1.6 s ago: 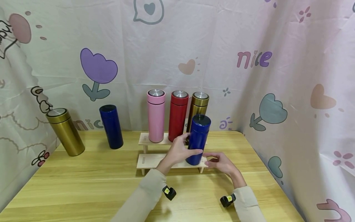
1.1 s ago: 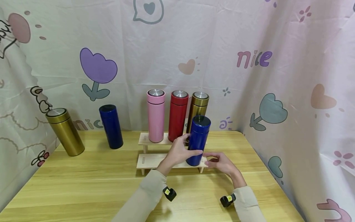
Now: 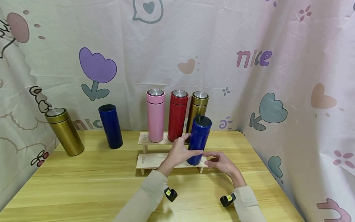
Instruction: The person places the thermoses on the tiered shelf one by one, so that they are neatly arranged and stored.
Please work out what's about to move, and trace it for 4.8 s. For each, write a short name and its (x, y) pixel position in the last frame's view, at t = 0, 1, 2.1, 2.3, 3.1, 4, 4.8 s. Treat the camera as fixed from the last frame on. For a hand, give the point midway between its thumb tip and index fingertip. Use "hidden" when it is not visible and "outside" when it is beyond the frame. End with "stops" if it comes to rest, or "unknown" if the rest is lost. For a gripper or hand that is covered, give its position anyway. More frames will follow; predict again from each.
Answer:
left hand: (195, 142) (194, 142) (194, 142) (194, 143) (170, 140) (131, 135) (109, 134)

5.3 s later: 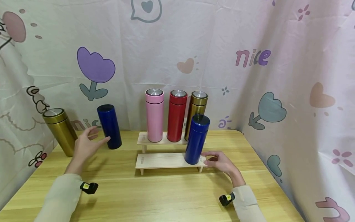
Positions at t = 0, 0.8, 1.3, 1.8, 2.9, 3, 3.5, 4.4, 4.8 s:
dark blue thermos: (110, 127) (110, 127) (110, 127) (111, 128) (115, 132) (116, 133) (120, 134) (127, 136) (132, 137)
left hand: (98, 132) (103, 129) (103, 128) (103, 129) (109, 134) (110, 134) (115, 137) (121, 138) (127, 140)

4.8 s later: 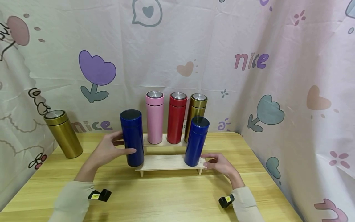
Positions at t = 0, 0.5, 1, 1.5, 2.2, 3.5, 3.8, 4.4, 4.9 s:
dark blue thermos: (133, 138) (141, 139) (151, 140) (161, 141) (166, 141) (173, 142) stops
left hand: (128, 141) (136, 142) (146, 143) (156, 144) (161, 144) (167, 143) (168, 143) stops

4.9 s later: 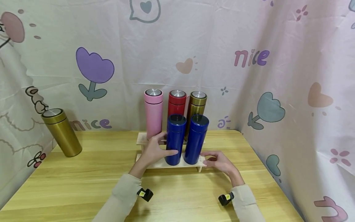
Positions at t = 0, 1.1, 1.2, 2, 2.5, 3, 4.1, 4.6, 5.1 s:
left hand: (170, 142) (144, 145) (139, 145) (100, 149) (80, 150) (64, 150) (55, 144) (60, 143) (60, 144)

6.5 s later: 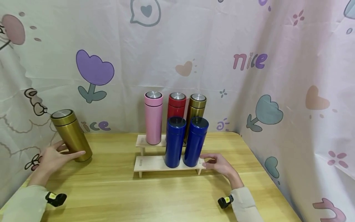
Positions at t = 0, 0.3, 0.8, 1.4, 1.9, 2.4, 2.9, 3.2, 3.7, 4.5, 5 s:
gold thermos: (73, 136) (78, 136) (86, 135) (101, 134) (109, 134) (118, 135) (126, 136) (131, 137) (136, 137) (144, 139) (148, 140)
left hand: (70, 148) (76, 148) (84, 146) (98, 146) (106, 147) (115, 149) (125, 151) (129, 152) (134, 152) (142, 153) (145, 153)

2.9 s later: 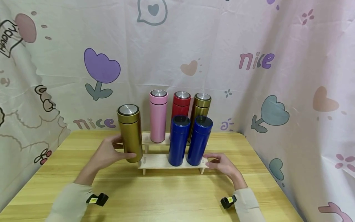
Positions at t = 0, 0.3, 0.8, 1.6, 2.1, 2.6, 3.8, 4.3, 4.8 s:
gold thermos: (131, 134) (135, 134) (140, 135) (148, 137) (152, 138) (154, 139) stops
left hand: (129, 148) (134, 149) (138, 150) (146, 151) (149, 150) (150, 151) stops

